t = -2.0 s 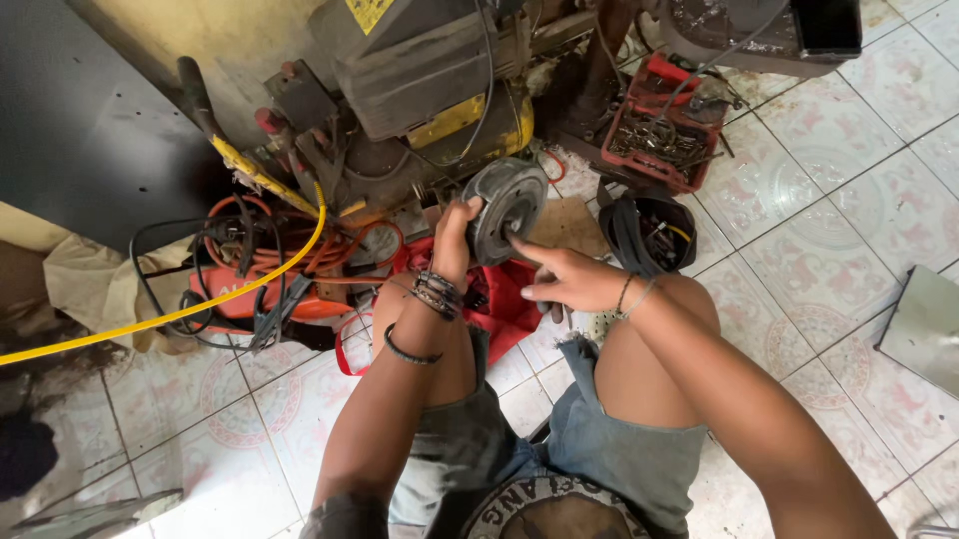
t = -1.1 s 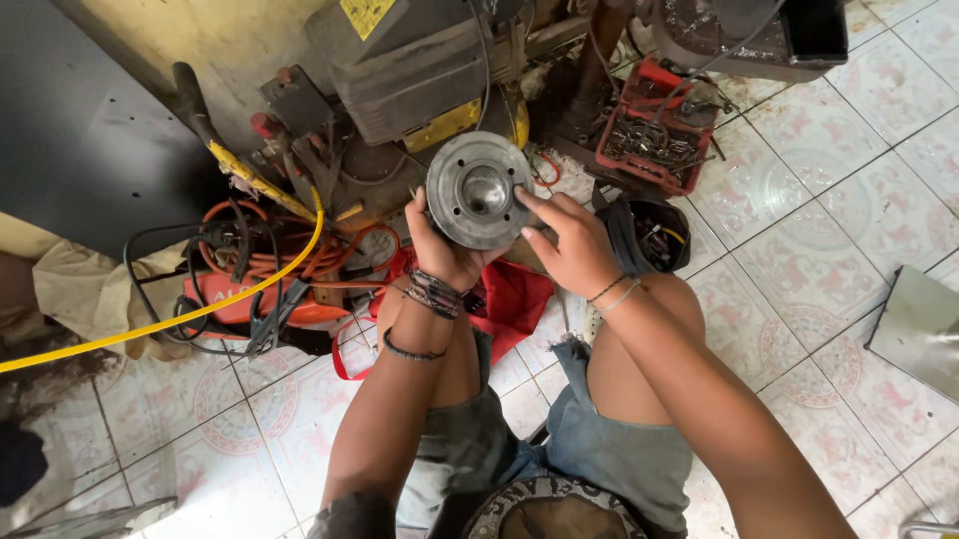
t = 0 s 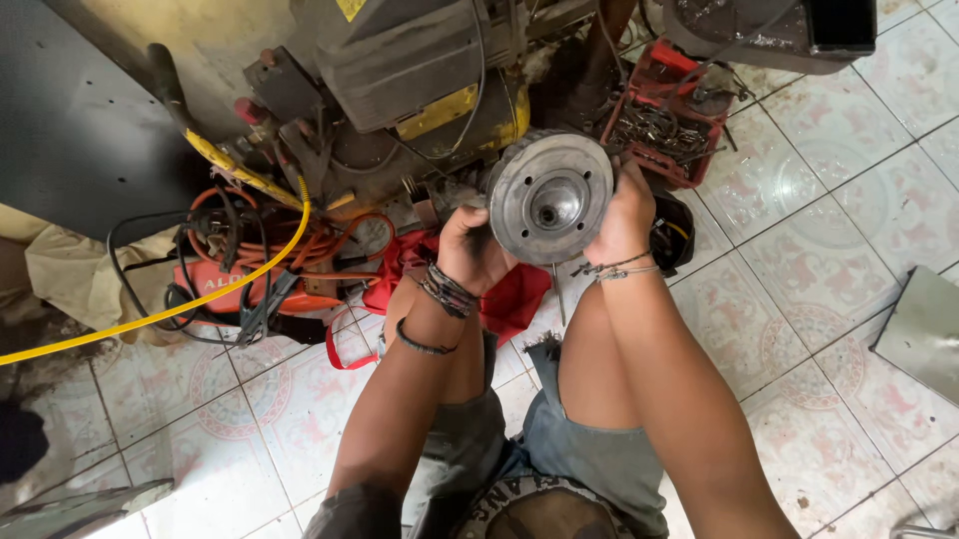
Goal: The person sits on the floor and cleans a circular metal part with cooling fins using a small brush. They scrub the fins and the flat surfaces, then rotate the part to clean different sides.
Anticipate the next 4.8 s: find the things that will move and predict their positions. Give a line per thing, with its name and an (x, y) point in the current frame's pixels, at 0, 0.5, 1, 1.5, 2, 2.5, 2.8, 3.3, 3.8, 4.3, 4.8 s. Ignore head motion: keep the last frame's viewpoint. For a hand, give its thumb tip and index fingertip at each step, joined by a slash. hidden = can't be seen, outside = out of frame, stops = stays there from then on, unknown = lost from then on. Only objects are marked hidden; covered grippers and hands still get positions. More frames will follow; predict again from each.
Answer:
round finned metal cylinder head: (550, 198) (540, 250) (478, 223) (461, 217) (468, 226) (482, 226) (470, 223) (478, 222) (470, 221) (458, 218) (459, 218)
small dark scrubbing tool: (619, 162) (575, 172) (558, 203) (483, 232) (487, 245) (493, 252) (493, 231) (500, 233) (492, 238) (486, 225) (484, 226)
left hand: (487, 208)/(525, 194) (486, 204)/(541, 225) (407, 217)/(462, 194) (421, 230)/(451, 205) (443, 235)/(460, 211) (454, 231)/(475, 206) (443, 235)/(463, 208) (465, 240)/(474, 213) (452, 233)/(465, 208) (426, 236)/(440, 201) (426, 234)/(439, 202)
right hand: (613, 155)/(600, 162) (587, 165)/(571, 169) (556, 209)/(545, 203) (486, 257)/(492, 254) (486, 282)/(479, 265) (503, 278)/(489, 259) (514, 269)/(497, 247) (512, 266)/(508, 259) (498, 278)/(498, 259) (498, 267)/(488, 237) (512, 268)/(490, 239)

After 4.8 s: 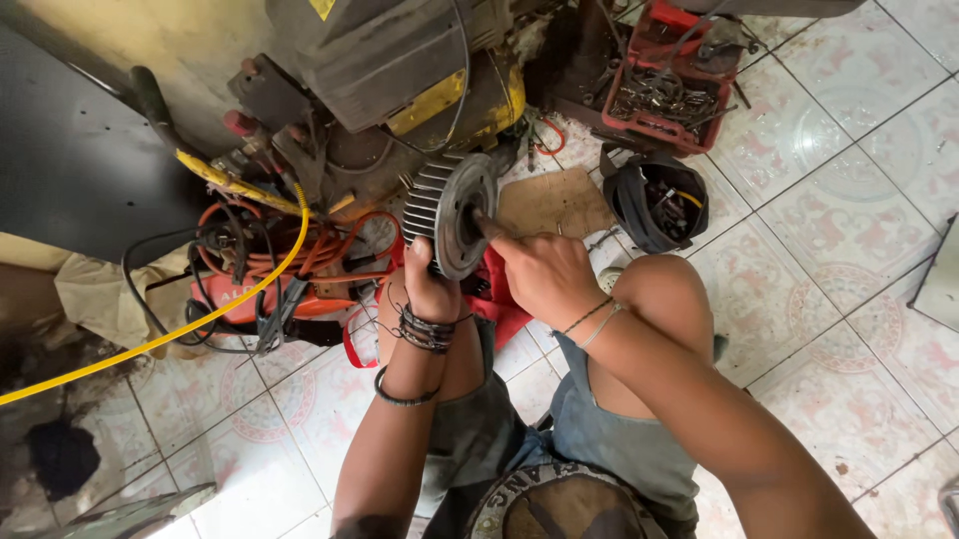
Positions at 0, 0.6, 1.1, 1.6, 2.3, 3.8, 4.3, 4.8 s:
round finned metal cylinder head: (453, 213) (456, 216) (473, 214) (471, 213) (473, 213) (474, 219) (480, 216) (483, 221)
small dark scrubbing tool: (479, 217) (535, 207) (530, 210) (523, 214) (520, 213) (517, 215) (525, 206) (525, 218)
left hand: (420, 232)/(430, 198) (417, 231)/(436, 202) (456, 231)/(464, 206) (470, 231)/(456, 200) (479, 242)/(457, 203) (485, 247)/(458, 203) (478, 236)/(465, 205) (492, 242)/(470, 205)
right hand: (512, 259)/(488, 231) (520, 210)/(511, 209) (525, 210)/(524, 205) (508, 218)/(514, 208) (513, 213)/(509, 209) (508, 218)/(506, 222) (520, 213)/(519, 213) (520, 219)/(513, 234)

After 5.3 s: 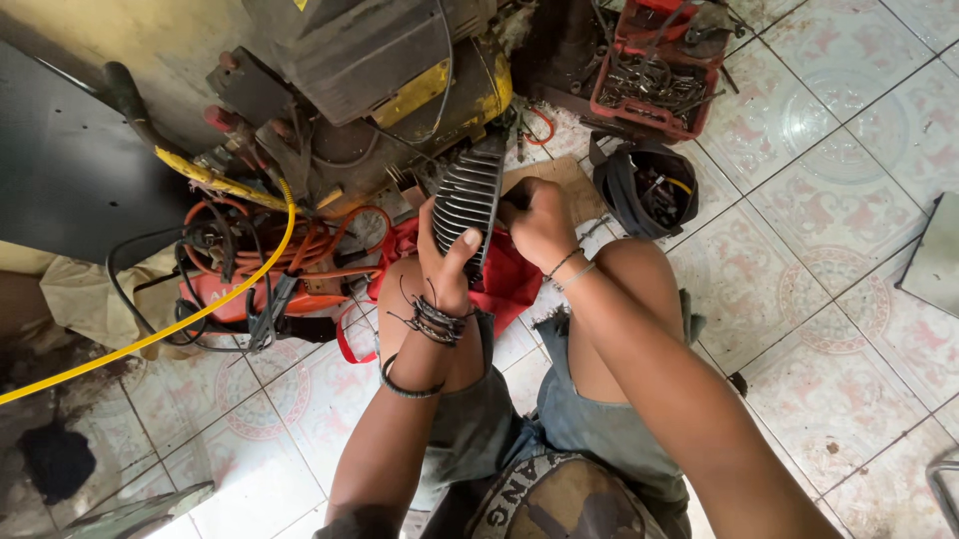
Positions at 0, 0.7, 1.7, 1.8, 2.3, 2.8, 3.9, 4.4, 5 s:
left hand: (478, 232)/(454, 192) (479, 232)/(453, 193) (443, 219)/(437, 194) (449, 218)/(440, 196) (460, 215)/(450, 194) (464, 214)/(453, 193) (473, 217)/(455, 198) (477, 220)/(450, 194) (462, 216)/(443, 189)
right hand: (505, 203)/(503, 204) (500, 201)/(497, 213) (511, 202)/(505, 195) (514, 221)/(506, 195) (511, 208)/(529, 215) (500, 216)/(519, 225) (500, 214)/(515, 224) (502, 206)/(518, 216) (521, 210)/(526, 218)

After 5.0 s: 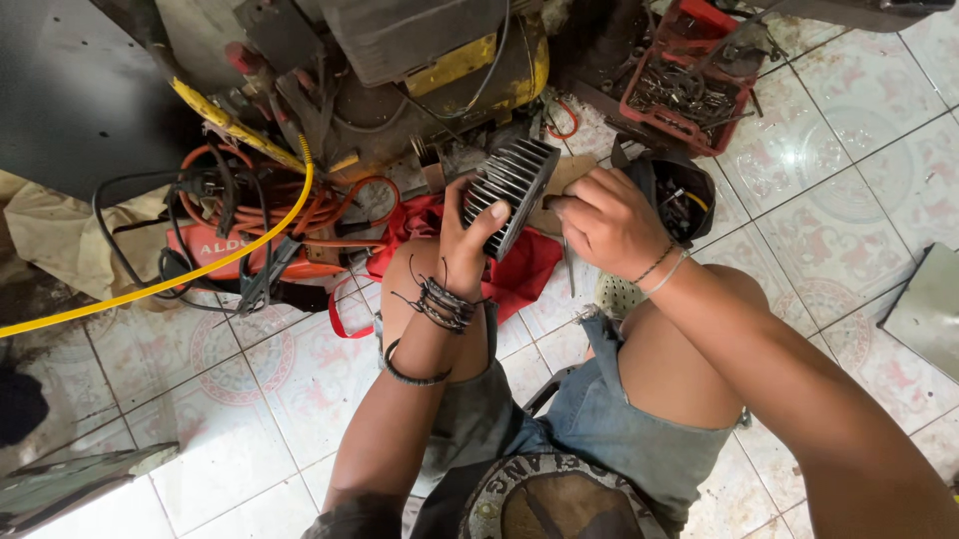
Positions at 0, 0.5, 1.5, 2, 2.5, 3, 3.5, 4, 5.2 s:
small dark scrubbing tool: (551, 202) (542, 218) (536, 215) (537, 215) (536, 215) (544, 199) stops
left hand: (502, 203)/(477, 171) (513, 209)/(492, 175) (512, 195)/(495, 175) (515, 199)/(495, 179) (517, 196)/(497, 178) (513, 199)/(494, 175) (511, 198)/(493, 176) (518, 199)/(501, 186) (511, 193)/(497, 184)
right hand: (561, 206)/(564, 214) (536, 214)/(546, 231) (545, 211)/(551, 227) (544, 213)/(549, 227) (547, 215)/(551, 230) (555, 201)/(559, 218) (559, 198)/(560, 215) (553, 205)/(564, 221) (546, 209)/(551, 218)

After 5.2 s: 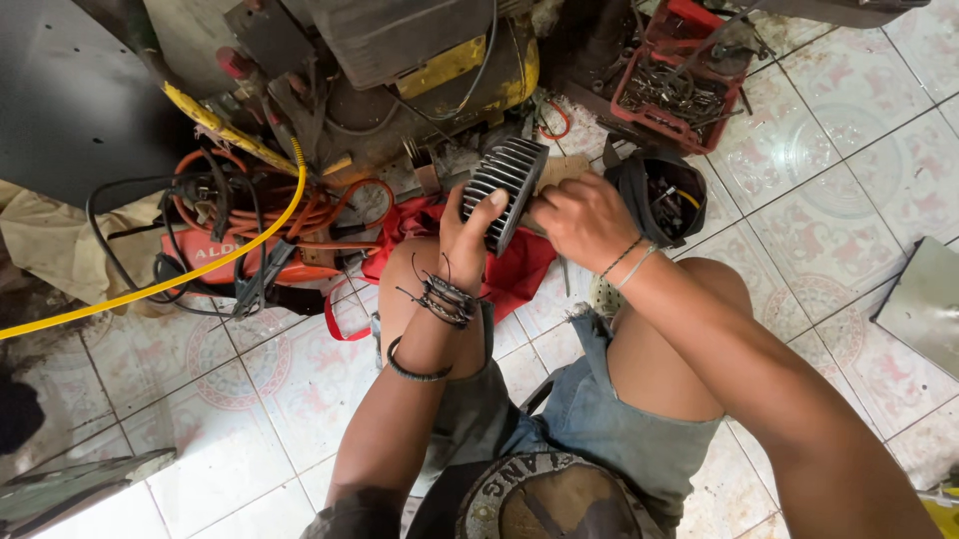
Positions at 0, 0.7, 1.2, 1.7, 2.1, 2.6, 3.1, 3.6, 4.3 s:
small dark scrubbing tool: (533, 201) (553, 177) (522, 206) (530, 203) (538, 197) (539, 193) (534, 194) (533, 196) (559, 169)
left hand: (502, 191)/(489, 182) (495, 188)/(476, 173) (513, 176)/(463, 169) (506, 185)/(489, 179) (512, 192)/(490, 186) (523, 190)/(473, 178) (504, 188)/(483, 182) (506, 185)/(486, 178) (500, 186)/(478, 173)
right hand: (538, 207)/(543, 216) (560, 182)/(551, 186) (529, 206)/(540, 222) (528, 212)/(537, 224) (547, 196)/(550, 207) (547, 196)/(555, 210) (542, 198)/(548, 212) (539, 202)/(548, 214) (567, 177)/(558, 183)

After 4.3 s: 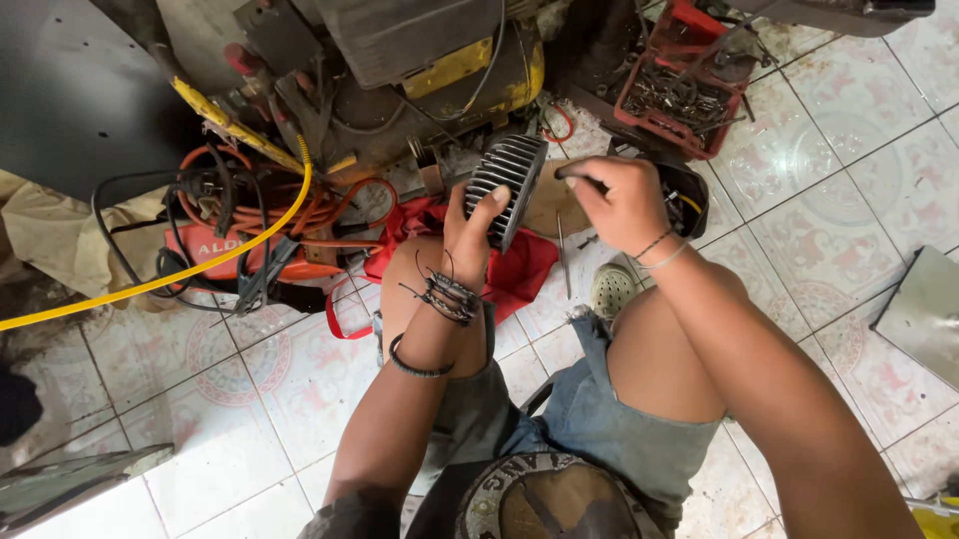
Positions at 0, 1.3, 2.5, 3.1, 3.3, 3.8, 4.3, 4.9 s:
small dark scrubbing tool: (566, 172) (529, 214) (543, 203) stops
left hand: (507, 187)/(485, 174) (516, 185)/(473, 175) (519, 195)/(491, 183) (513, 193)/(492, 182) (529, 191)/(479, 178) (511, 190)/(491, 183) stops
right hand: (574, 180)/(564, 186) (533, 220)/(536, 226) (549, 209)/(557, 219) (557, 198)/(557, 211) (549, 203)/(552, 216) (549, 205)/(555, 215) (548, 202)/(557, 214) (553, 198)/(561, 213)

